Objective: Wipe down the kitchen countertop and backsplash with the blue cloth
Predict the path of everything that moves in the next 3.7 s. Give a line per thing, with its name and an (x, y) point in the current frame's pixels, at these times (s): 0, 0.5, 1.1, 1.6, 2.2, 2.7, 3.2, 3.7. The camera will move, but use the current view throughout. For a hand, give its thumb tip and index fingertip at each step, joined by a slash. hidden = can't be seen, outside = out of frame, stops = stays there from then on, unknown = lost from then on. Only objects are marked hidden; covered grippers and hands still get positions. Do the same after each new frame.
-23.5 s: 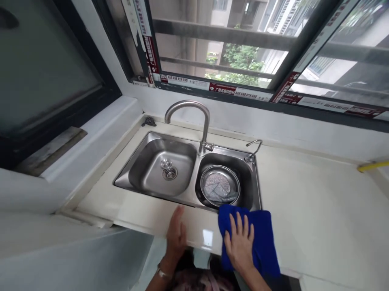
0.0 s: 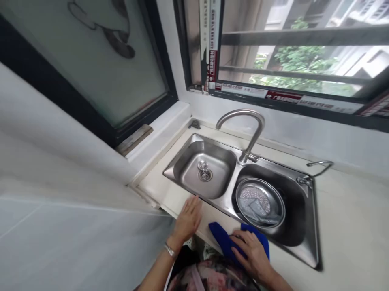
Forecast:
blue cloth: (241, 245) (257, 248) (255, 247) (256, 244) (260, 248) (260, 247) (263, 253) (276, 268)
left hand: (200, 214)/(203, 201) (198, 199)/(197, 190) (201, 194)/(203, 191) (207, 187)/(226, 187) (222, 193)/(242, 188) (229, 198)/(240, 183) (242, 187)/(253, 171) (253, 175)/(268, 166)
right hand: (235, 247)/(230, 238) (250, 247)/(247, 237) (252, 242)/(250, 235) (252, 238)/(251, 232) (252, 236)/(251, 231) (252, 237)/(250, 232) (256, 238)/(255, 231) (266, 227)/(270, 216)

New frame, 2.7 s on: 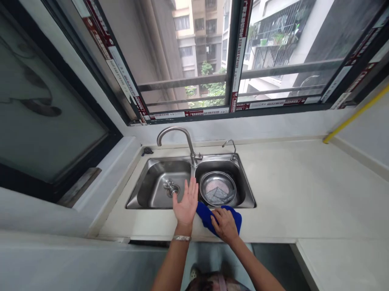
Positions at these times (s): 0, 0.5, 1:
blue cloth: (219, 219) (220, 221) (210, 214)
left hand: (176, 192)/(186, 179) (182, 179)/(190, 167) (189, 169)/(197, 159)
right hand: (213, 216)/(212, 214) (214, 214)/(213, 210) (202, 195)/(200, 187)

